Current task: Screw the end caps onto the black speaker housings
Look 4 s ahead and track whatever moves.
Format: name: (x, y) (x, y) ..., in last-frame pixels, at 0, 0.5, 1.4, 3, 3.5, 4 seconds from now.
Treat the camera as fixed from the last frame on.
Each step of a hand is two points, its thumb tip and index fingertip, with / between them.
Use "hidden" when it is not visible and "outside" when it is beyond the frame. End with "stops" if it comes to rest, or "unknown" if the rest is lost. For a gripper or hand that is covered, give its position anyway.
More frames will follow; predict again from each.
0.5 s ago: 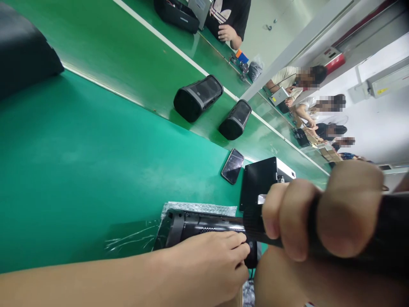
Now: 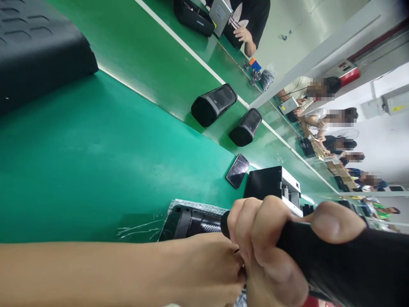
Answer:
black speaker housing: hidden (206, 231) (196, 226) hidden hidden hidden

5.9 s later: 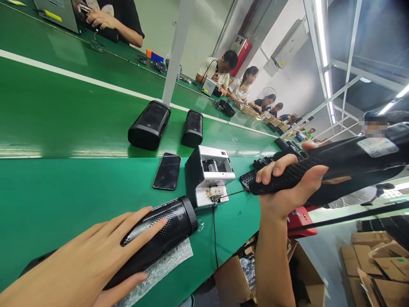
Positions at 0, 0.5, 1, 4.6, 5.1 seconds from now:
black electric screwdriver: (329, 162) (322, 160) (281, 169) hidden hidden
black speaker housing: (121, 252) (121, 252) (120, 253) (137, 242) (141, 245)
right hand: (329, 158)/(298, 160) (315, 158)/(289, 160) (285, 174)/(263, 166) unknown

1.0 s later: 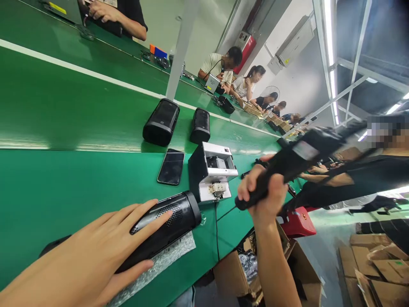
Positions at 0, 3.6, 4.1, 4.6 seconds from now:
black speaker housing: (128, 240) (144, 231) (147, 234) (138, 234)
left hand: (143, 244)/(168, 214) (155, 252)/(178, 212) (164, 255)/(177, 217) (157, 245)/(174, 212)

